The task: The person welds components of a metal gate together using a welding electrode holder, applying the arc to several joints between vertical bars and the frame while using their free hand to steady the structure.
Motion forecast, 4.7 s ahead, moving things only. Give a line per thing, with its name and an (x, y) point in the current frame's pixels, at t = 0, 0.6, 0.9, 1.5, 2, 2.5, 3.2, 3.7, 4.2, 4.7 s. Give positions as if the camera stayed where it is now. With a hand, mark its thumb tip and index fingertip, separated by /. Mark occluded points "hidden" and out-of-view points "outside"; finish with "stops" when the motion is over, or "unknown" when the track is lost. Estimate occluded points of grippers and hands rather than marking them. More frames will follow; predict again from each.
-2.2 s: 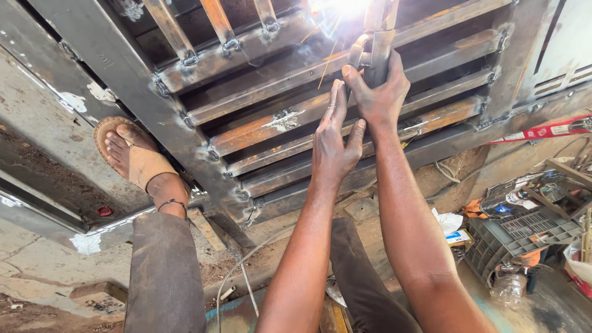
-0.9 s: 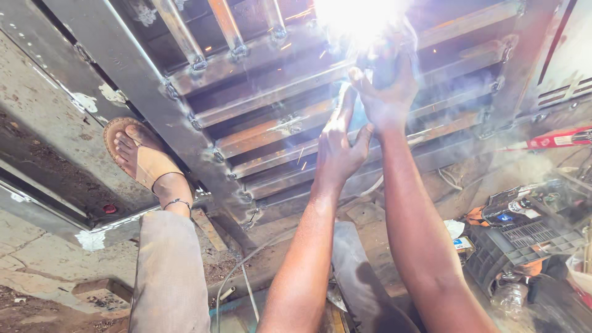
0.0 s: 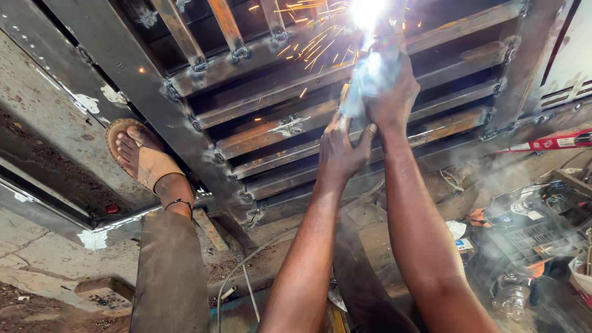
welding electrode holder with black handle: (387, 51) (413, 47) (407, 45) (403, 49) (401, 47) (396, 46) (401, 46) (400, 42) (405, 46) (403, 48)
left hand: (372, 129)/(352, 89) (383, 130)/(361, 78) (388, 128)/(361, 77) (392, 133)/(361, 77) (388, 134)/(362, 77) (385, 136)/(355, 81) (388, 135)/(360, 78) (389, 134)/(361, 78) (392, 135)/(365, 81) (389, 137)/(361, 82)
right hand: (358, 72)/(385, 49) (377, 67)/(439, 58) (379, 51)/(415, 51) (372, 45)/(413, 40) (374, 52)/(412, 41) (366, 54)/(416, 38) (372, 51)/(412, 35) (374, 55)/(426, 29) (386, 50)/(425, 24) (373, 50)/(414, 27)

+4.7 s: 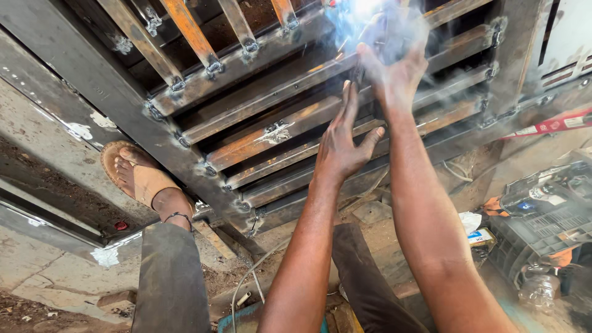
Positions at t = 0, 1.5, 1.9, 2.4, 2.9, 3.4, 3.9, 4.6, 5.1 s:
welding electrode holder with black handle: (390, 42) (480, 203) (566, 302) outside (516, 307) outside outside outside outside
long thin welding electrode rod: hidden hidden hidden hidden hidden (575, 33) (396, 187) outside (578, 186)
left hand: (381, 134)/(348, 80) (302, 249)/(288, 218) (313, 255)/(302, 229) (395, 184)/(385, 157) (471, 29)/(452, 13) outside (427, 36)/(418, 24) outside outside
right hand: (359, 46)/(401, 19) (455, 214)/(473, 198) (544, 303)/(555, 292) outside/(584, 330) (526, 312)/(506, 287) outside/(589, 267) outside/(590, 232) outside (577, 234)/(587, 198)

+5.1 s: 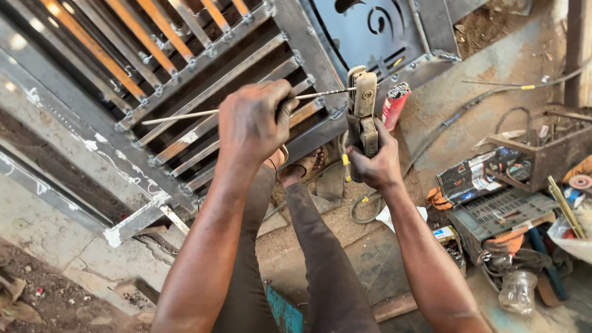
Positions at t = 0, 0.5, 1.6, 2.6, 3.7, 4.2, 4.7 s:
welding electrode holder with black handle: (362, 120) (366, 100) (325, 96) (337, 82) (369, 129) (373, 131) (369, 126)
long thin welding electrode rod: (248, 107) (298, 22) (288, 41) (293, 34) (272, 134) (267, 134) (267, 128)
left hand: (290, 98)/(288, 103) (326, 138)/(318, 117) (340, 128)/(299, 128) (328, 125)/(306, 115) (301, 124)/(300, 121) (296, 122)/(293, 120) (300, 118)/(293, 112)
right hand: (352, 148)/(359, 124) (334, 128)/(365, 95) (306, 124)/(331, 96) (314, 114)/(335, 86) (363, 157)/(361, 136) (368, 160)/(366, 144) (363, 149)/(367, 127)

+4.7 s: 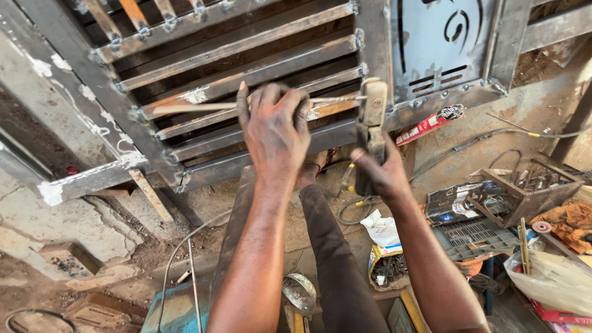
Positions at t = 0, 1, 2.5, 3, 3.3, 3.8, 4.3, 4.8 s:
welding electrode holder with black handle: (371, 131) (338, 73) (338, 68) (336, 65) (334, 64) (334, 61) (330, 61) (328, 65)
long thin welding electrode rod: (259, 105) (304, 10) (300, 3) outside outside outside outside (290, 1)
left hand: (308, 103)/(302, 94) (343, 129)/(310, 118) (344, 128)/(308, 114) (343, 126)/(306, 114) (343, 125)/(307, 115) (342, 123)/(307, 114) (339, 124)/(308, 112) (338, 126)/(306, 119)
right hand: (359, 154)/(367, 131) (309, 105)/(340, 79) (308, 100)/(339, 73) (304, 100)/(336, 74) (303, 99)/(335, 72) (304, 96)/(334, 70) (300, 97)/(331, 73) (299, 98)/(330, 70)

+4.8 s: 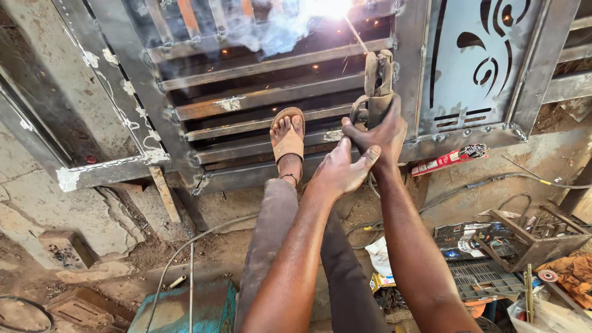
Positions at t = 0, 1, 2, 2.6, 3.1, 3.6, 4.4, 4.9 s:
welding electrode holder with black handle: (378, 94) (378, 95) (380, 96) (386, 95) stops
long thin welding electrode rod: (356, 33) (356, 39) (358, 31) (375, 28) (380, 37) (378, 37) stops

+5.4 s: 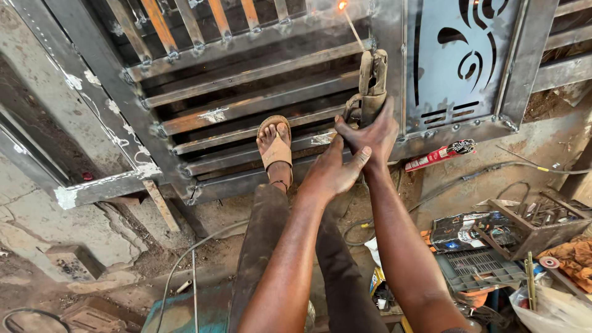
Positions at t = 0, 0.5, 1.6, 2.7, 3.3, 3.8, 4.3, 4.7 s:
welding electrode holder with black handle: (373, 94) (371, 98) (367, 94) (397, 115) (402, 106) (441, 22) hidden hidden
long thin welding electrode rod: (353, 31) (354, 36) (349, 36) (384, 42) (380, 29) outside hidden hidden
left hand: (369, 151)/(333, 136) (369, 153)/(333, 138) (364, 153)/(338, 139) (368, 158)/(350, 129) (364, 173)/(352, 136) (375, 123)/(367, 93) unknown
right hand: (338, 119)/(373, 103) (337, 120)/(372, 102) (333, 118)/(366, 102) (355, 130)/(395, 111) (360, 130)/(395, 110) (380, 64)/(436, 12) unknown

